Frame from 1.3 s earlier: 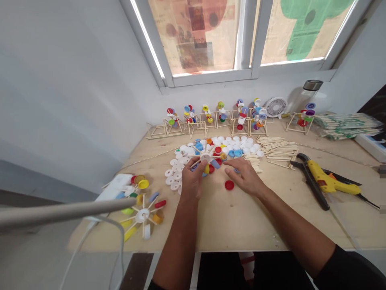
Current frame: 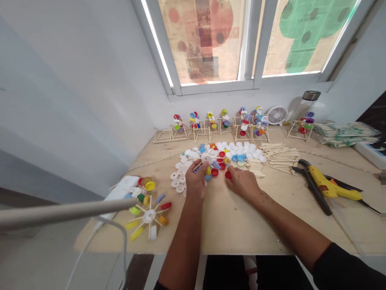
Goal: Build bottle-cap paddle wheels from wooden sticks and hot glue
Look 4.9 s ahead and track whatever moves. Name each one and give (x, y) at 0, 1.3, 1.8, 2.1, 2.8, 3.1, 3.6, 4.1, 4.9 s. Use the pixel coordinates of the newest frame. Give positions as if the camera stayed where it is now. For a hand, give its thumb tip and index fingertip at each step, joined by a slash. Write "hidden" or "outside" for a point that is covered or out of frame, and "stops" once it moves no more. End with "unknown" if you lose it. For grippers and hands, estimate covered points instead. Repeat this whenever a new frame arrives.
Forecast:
stick-spoked paddle wheel with white hub: (205, 162) (217, 165) (220, 166) stops
yellow hot glue gun: (323, 184) (323, 184) (323, 184) (323, 183) (324, 174) (275, 169) (255, 172) stops
left hand: (208, 163)/(202, 160) (219, 168)/(213, 165) (221, 169)/(215, 165) (222, 170)/(216, 165) (222, 169)/(218, 166) (222, 169)/(217, 166) (222, 168)/(216, 164) (224, 169)/(217, 164) (224, 170)/(217, 164)
right hand: (228, 179)/(230, 174) (230, 183)/(230, 176) (338, 190)/(332, 181) (334, 192)/(324, 180) (320, 182)/(320, 174) (267, 176)/(265, 173) (249, 177)/(247, 180) stops

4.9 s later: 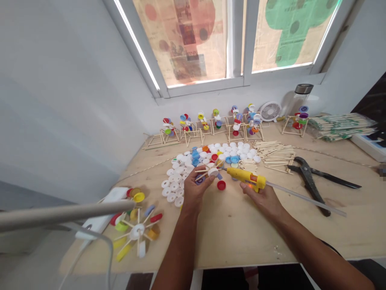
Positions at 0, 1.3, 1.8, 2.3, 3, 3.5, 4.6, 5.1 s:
stick-spoked paddle wheel with white hub: (212, 172) (212, 171) (211, 171) (207, 169) (201, 170) (201, 169) (212, 170) (216, 172)
yellow hot glue gun: (246, 177) (247, 177) (259, 175) (325, 173) (319, 181) stops
red bottle cap: (221, 185) (221, 185) (221, 185) (221, 185) (221, 185) (221, 185) (233, 170) (230, 172)
left hand: (215, 176)/(208, 170) (214, 174)/(207, 169) (213, 174)/(207, 169) (207, 173)/(204, 170) (202, 172)/(201, 168) (202, 172)/(201, 168) (213, 176)/(210, 172) (216, 178)/(213, 173)
right hand: (241, 183)/(240, 187) (242, 183)/(241, 182) (250, 182)/(246, 180) (321, 179)/(322, 167) (332, 189)/(321, 176) (229, 191)/(228, 184) (234, 173)/(229, 168) (232, 176)/(228, 170)

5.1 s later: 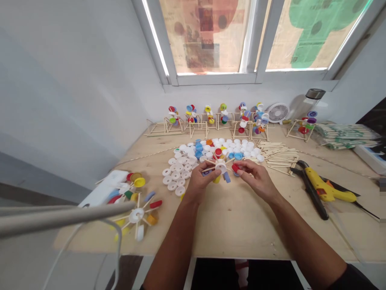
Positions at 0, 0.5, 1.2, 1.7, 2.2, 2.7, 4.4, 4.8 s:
stick-spoked paddle wheel with white hub: (221, 166) (222, 168) (222, 168) (228, 175) (232, 179) (233, 171) (187, 154) (195, 156)
red bottle cap: (235, 168) (235, 170) (234, 171) (239, 182) (236, 191) (231, 182) (190, 166) (198, 168)
left hand: (221, 172)/(218, 166) (223, 174)/(220, 168) (223, 173)/(220, 170) (229, 181)/(223, 165) (232, 184)/(224, 160) (227, 177)/(225, 165) (185, 159)/(186, 157) (195, 160)/(193, 158)
right hand: (237, 171)/(232, 165) (236, 174)/(231, 168) (234, 175)/(230, 169) (242, 169)/(236, 163) (235, 181)/(231, 163) (238, 171)/(241, 155) unknown

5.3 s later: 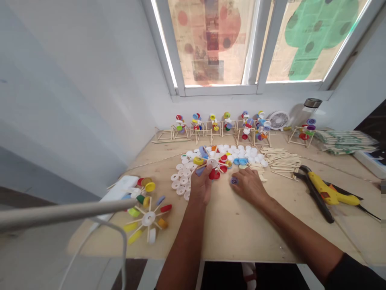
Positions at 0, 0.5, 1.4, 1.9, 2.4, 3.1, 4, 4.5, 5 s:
stick-spoked paddle wheel with white hub: (212, 163) (218, 166) (222, 167) (220, 167) (216, 165) (220, 167) (220, 166) (218, 166) (215, 164)
yellow hot glue gun: (326, 190) (326, 190) (321, 188) (284, 173) (252, 172) (253, 173) (253, 172) (252, 174) (339, 167)
red bottle cap: (212, 174) (218, 175) (226, 176) (224, 176) (219, 174) stops
left hand: (212, 166)/(208, 165) (219, 169)/(213, 165) (225, 171)/(220, 164) (223, 170)/(217, 165) (219, 169)/(212, 164) (224, 168)/(217, 164) (224, 168)/(217, 163) (222, 167)/(215, 162) (220, 168)/(214, 165)
right hand: (234, 183)/(233, 180) (250, 189)/(245, 182) (331, 200)/(324, 188) (276, 179)/(271, 181) (246, 179)/(245, 184) (247, 179)/(247, 188) (247, 178)/(246, 186) (246, 180)/(246, 187) (316, 172)/(317, 161)

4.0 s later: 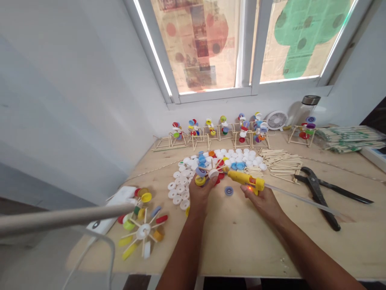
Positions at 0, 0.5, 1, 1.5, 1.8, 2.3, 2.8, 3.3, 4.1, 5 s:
stick-spoked paddle wheel with white hub: (213, 174) (212, 174) (209, 171) (210, 172) (211, 172) (213, 173) (214, 173) (219, 175) (221, 176) (221, 180)
yellow hot glue gun: (246, 180) (245, 181) (336, 173) (332, 190) (328, 192) stops
red bottle cap: (217, 181) (216, 181) (215, 181) (216, 181) (217, 182) (219, 184) (220, 183) (223, 185) (224, 186) (227, 189)
lavender-blue bottle cap: (229, 191) (229, 191) (229, 191) (229, 191) (229, 191) (229, 191) (239, 178) (236, 177) (233, 176) (235, 181)
left hand: (217, 176)/(211, 170) (216, 175)/(209, 169) (213, 175)/(208, 172) (214, 176)/(210, 173) (214, 176)/(210, 172) (215, 177)/(212, 172) (215, 177)/(212, 172) (218, 180)/(215, 173) (221, 182)/(218, 174) (222, 186)/(219, 176)
right hand: (242, 185)/(243, 193) (241, 187)/(243, 194) (314, 177)/(315, 164) (337, 198)/(330, 190) (342, 202)/(332, 187) (232, 196)/(232, 187) (239, 181)/(236, 177) (237, 180)/(233, 173) (233, 180)/(230, 169) (235, 189)/(231, 174)

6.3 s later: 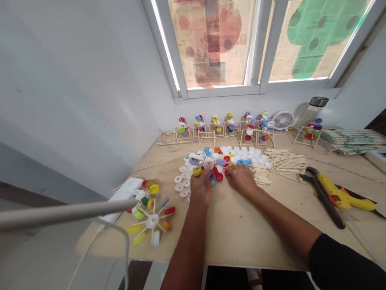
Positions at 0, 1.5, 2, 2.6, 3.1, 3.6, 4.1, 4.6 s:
stick-spoked paddle wheel with white hub: (209, 164) (235, 178) (233, 175) (228, 172) stops
yellow hot glue gun: (335, 193) (332, 191) (340, 188) (271, 187) (266, 187) (266, 186) (265, 186) (268, 185)
red bottle cap: (215, 171) (239, 187) (237, 184) (233, 179) stops
lavender-blue bottle cap: (221, 162) (248, 182) (246, 177) (239, 170) stops
red bottle cap: (227, 174) (252, 198) stops
left hand: (210, 166)/(207, 164) (238, 181)/(233, 173) (236, 180)/(231, 174) (233, 177)/(226, 172) stops
right hand: (230, 175)/(228, 177) (351, 203)/(344, 190) (343, 197)/(338, 188) (263, 194)/(261, 193) (258, 192)/(261, 198) (258, 190)/(262, 197) (258, 190)/(263, 197) (261, 188)/(267, 196)

